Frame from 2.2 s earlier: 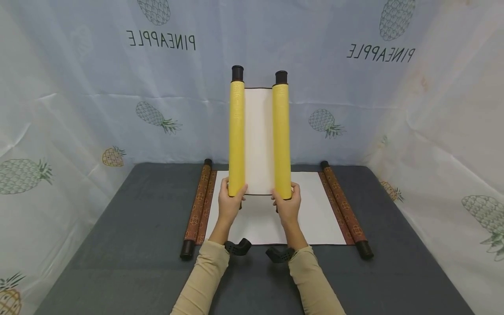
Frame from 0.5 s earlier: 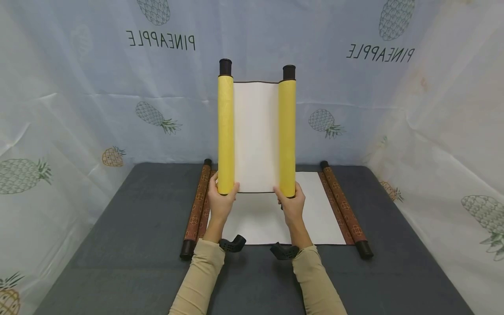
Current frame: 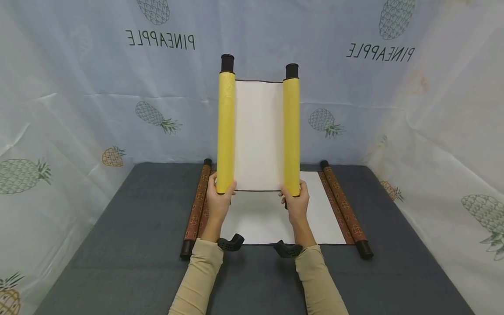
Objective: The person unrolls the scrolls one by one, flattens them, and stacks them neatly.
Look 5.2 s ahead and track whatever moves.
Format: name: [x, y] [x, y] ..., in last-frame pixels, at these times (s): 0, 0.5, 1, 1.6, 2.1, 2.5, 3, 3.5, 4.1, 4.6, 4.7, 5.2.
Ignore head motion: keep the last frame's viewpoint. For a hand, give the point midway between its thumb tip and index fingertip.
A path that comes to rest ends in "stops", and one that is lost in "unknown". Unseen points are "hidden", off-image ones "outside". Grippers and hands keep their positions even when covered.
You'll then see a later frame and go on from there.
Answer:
left hand: [228, 178] [229, 176] [226, 179] [222, 176] [221, 176] [219, 178] [217, 177] [213, 176] [209, 177] [207, 181] [207, 181] [202, 180]
right hand: [286, 185] [290, 184] [288, 184] [293, 183] [294, 183] [292, 186] [298, 185] [295, 184] [297, 183] [305, 187] stops

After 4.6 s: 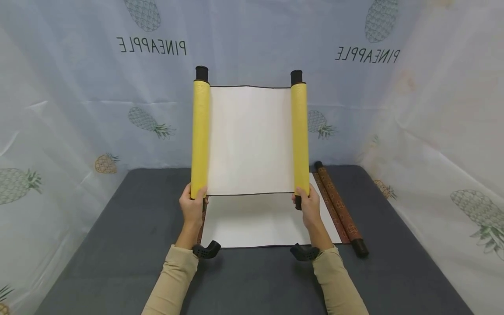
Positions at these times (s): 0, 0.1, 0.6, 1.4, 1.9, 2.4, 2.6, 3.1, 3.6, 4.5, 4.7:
left hand: [201, 184] [201, 184] [195, 183] [192, 182] [191, 181] [186, 181] [188, 181] [185, 180] [183, 182] stops
right hand: [298, 187] [298, 188] [300, 186] [309, 183] [309, 182] [312, 182] [311, 182] [315, 183] [316, 181] stops

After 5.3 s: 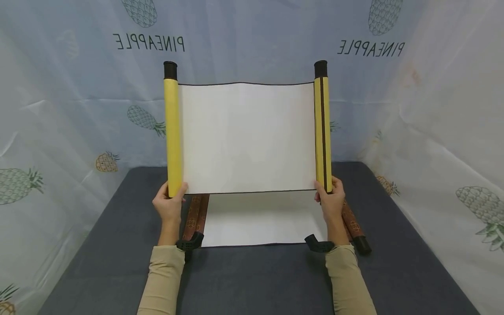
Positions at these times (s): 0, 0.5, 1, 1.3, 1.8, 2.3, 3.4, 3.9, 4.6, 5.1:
left hand: [178, 181] [171, 180] [170, 179] [167, 179] [166, 181] [167, 180] [165, 181] [166, 181] [160, 183] [161, 181]
right hand: [321, 180] [322, 180] [331, 177] [331, 179] [334, 178] [338, 178] [341, 179] [343, 179] stops

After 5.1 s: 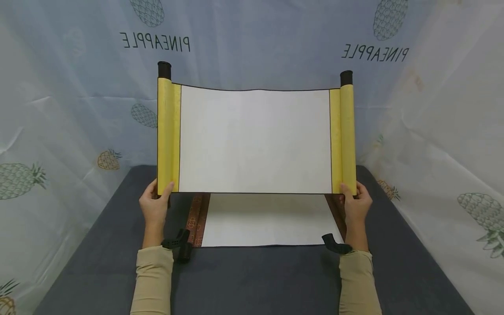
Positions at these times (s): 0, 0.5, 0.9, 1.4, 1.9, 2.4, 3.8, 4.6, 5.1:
yellow scroll with white paper and black ends: [256, 141] [256, 140] [257, 142] [255, 144] [255, 158] [255, 183] [256, 201] [255, 202] hidden
left hand: [163, 180] [160, 180] [161, 180] [162, 179] [163, 193] [168, 216] [170, 230] [168, 231] unknown
right hand: [348, 183] [349, 182] [349, 183] [348, 182] [351, 191] [351, 210] [350, 225] [345, 230] unknown

